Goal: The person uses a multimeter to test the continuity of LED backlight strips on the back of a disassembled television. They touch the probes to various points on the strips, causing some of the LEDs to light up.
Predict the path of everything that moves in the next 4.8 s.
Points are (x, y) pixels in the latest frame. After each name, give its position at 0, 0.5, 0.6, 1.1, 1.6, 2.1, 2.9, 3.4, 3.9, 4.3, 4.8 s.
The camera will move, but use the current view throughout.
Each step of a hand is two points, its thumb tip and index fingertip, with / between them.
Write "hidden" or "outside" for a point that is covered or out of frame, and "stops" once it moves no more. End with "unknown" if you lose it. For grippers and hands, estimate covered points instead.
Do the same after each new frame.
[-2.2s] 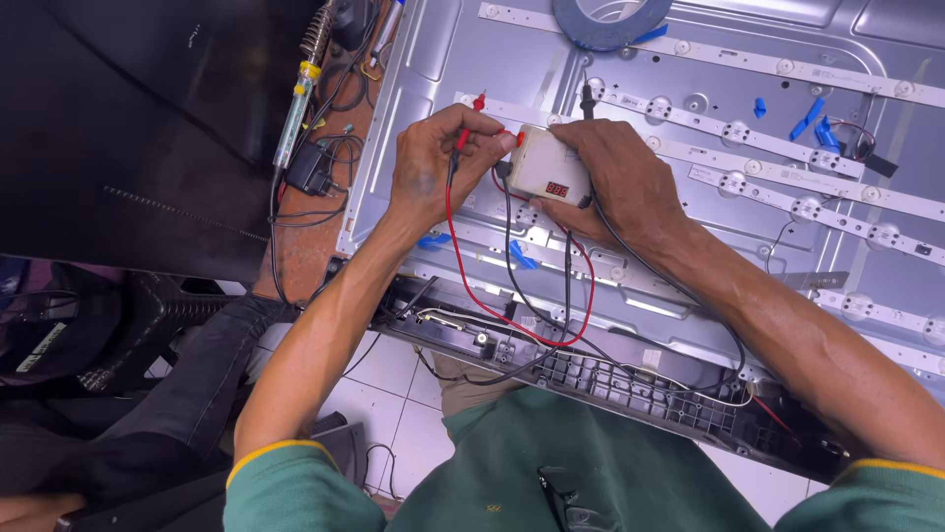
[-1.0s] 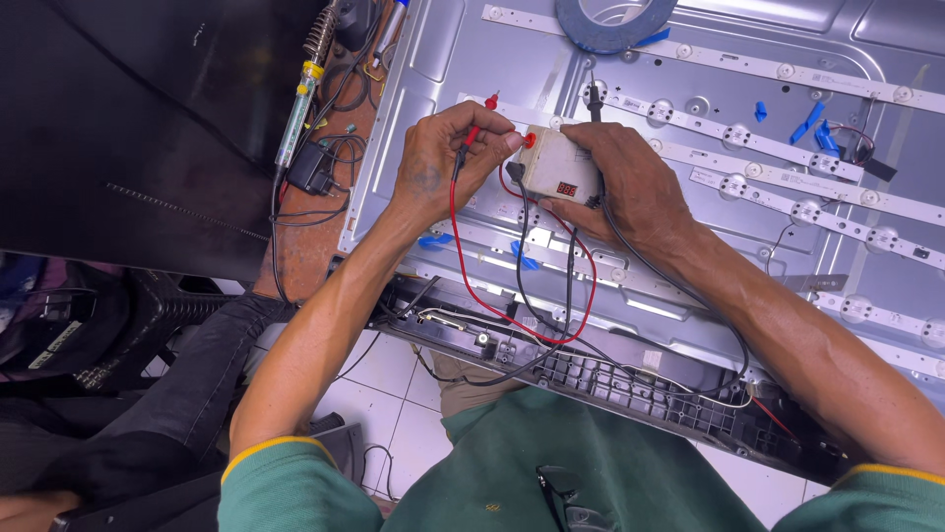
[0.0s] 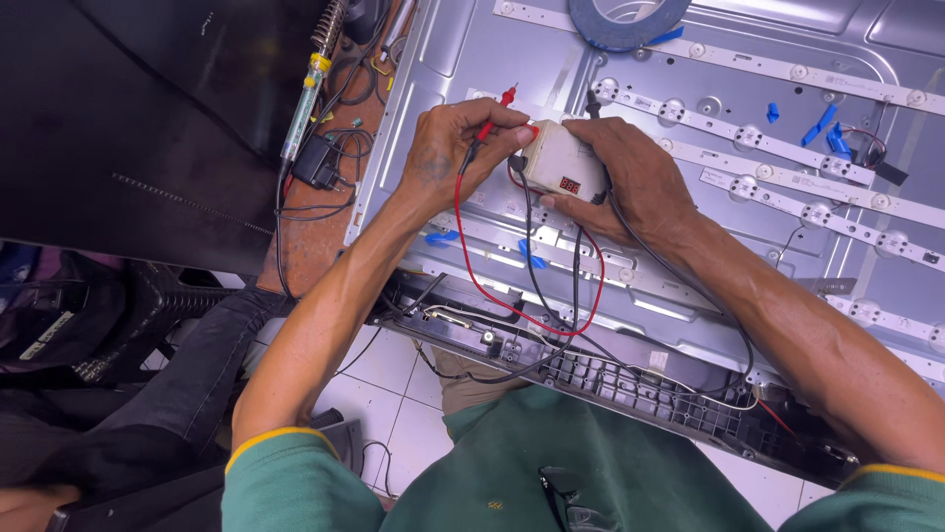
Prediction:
white LED tester box: (565, 163) (549, 143) stops
red test probe: (486, 129) (478, 130) (472, 134) (440, 133) (549, 246) (595, 242) (583, 238) (584, 242) (581, 238) (581, 238) (574, 229)
black test probe: (594, 112) (584, 90) (580, 89) (587, 91) (714, 224) (723, 256) (734, 257) (728, 259) stops
left hand: (529, 132)/(528, 126) (504, 127)/(512, 105) (502, 125)/(509, 109) (465, 128)/(474, 93) (563, 254)/(587, 222) (607, 242)/(619, 231) (596, 242)/(603, 232) (596, 243)/(602, 234) (592, 242)/(599, 230) (592, 242)/(600, 230) (588, 238)/(597, 222)
right hand: (548, 204)/(565, 127) (534, 176)/(553, 107) (530, 172)/(548, 109) (550, 158)/(565, 93) (716, 239)/(712, 212) (727, 252)/(718, 251) (740, 252)/(728, 254) (732, 253)/(720, 253) stops

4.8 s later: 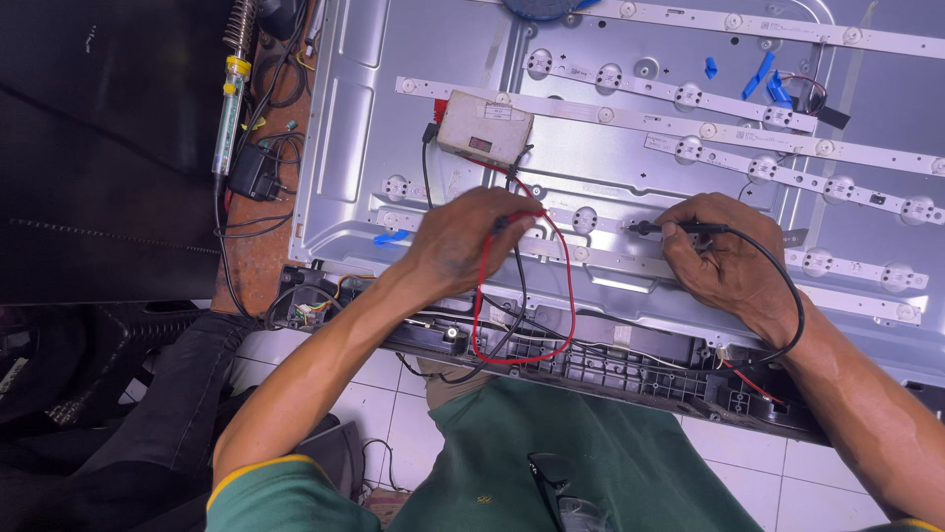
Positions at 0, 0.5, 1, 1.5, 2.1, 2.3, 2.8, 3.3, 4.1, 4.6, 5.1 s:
red test probe: (515, 219) (426, 214) (421, 215) (415, 219) (420, 215) (422, 215) (419, 214) (365, 206) (366, 210) (366, 209) (362, 216)
black test probe: (669, 228) (666, 229) (595, 227) (550, 211) (553, 209) (553, 209) (553, 210) (551, 210) (548, 209) (526, 199) (446, 194)
left hand: (529, 226)/(538, 208) (433, 218)/(447, 205) (432, 210)/(444, 201) (425, 214)/(437, 204) (433, 208)/(444, 201) (434, 210)/(446, 203) (430, 209)/(441, 202) (377, 204)/(390, 188) (377, 209)/(388, 198) stops
right hand: (671, 226)/(662, 230) (666, 225)/(660, 232) (588, 222)/(583, 223) (545, 207)/(537, 206) (545, 206)/(538, 201) (547, 205)/(539, 203) (545, 207)/(538, 204) (546, 209)/(536, 206) (543, 208)/(537, 203) (523, 198)/(514, 192) (437, 195)/(427, 187)

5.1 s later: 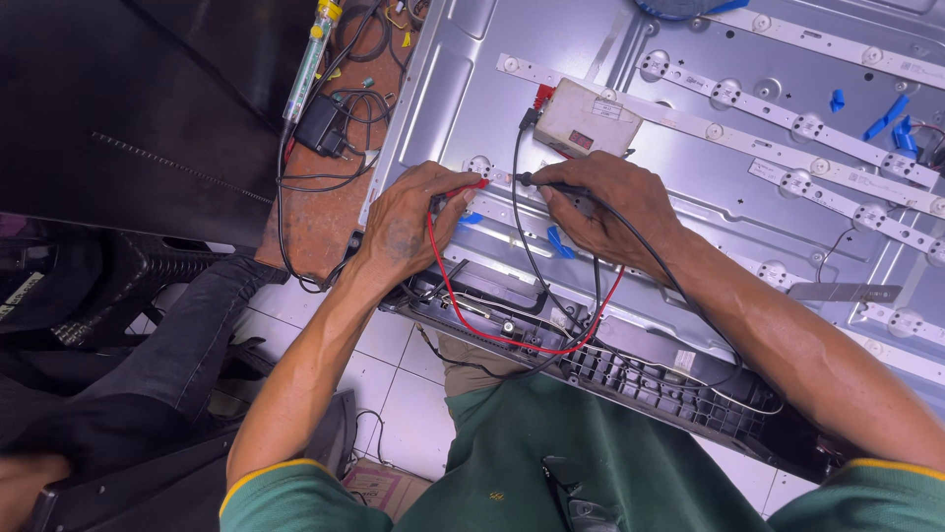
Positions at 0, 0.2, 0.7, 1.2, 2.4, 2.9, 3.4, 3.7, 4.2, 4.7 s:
right hand: (544, 184)/(535, 174) (546, 184)/(536, 175) (552, 186)/(539, 177) (554, 186)/(541, 177) (554, 183)/(543, 174) (550, 197)/(546, 189) (539, 202)/(526, 189) stops

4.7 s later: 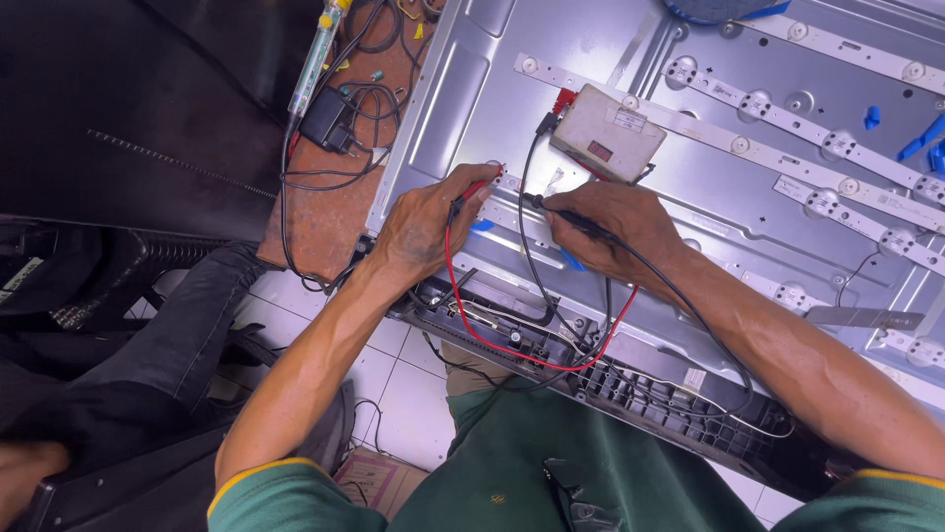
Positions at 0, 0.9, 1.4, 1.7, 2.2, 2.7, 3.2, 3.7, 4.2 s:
red test probe: (470, 194) (469, 193) (470, 193) (470, 193) (468, 194) (467, 194) (468, 195) (467, 198) (389, 123)
left hand: (482, 192)/(497, 172) (487, 191)/(500, 171) (482, 194)/(497, 175) (482, 195)/(497, 175) (482, 194)/(499, 175) (485, 194)/(497, 173) (484, 198)/(499, 178) (482, 198)/(496, 181) (405, 125)/(426, 101)

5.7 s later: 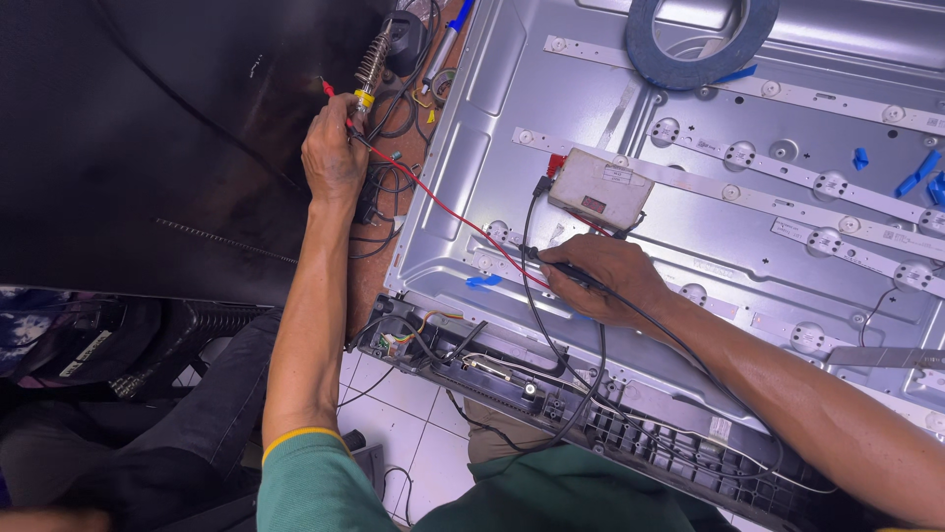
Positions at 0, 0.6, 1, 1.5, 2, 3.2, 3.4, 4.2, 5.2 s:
red test probe: (343, 112) (346, 107) (343, 103) (343, 104) (380, 156) (467, 272) stops
left hand: (355, 116)/(356, 104) (356, 113)/(361, 98) (356, 113)/(360, 95) (345, 129)/(358, 90) (391, 155)/(391, 115) (485, 270)/(503, 245) stops

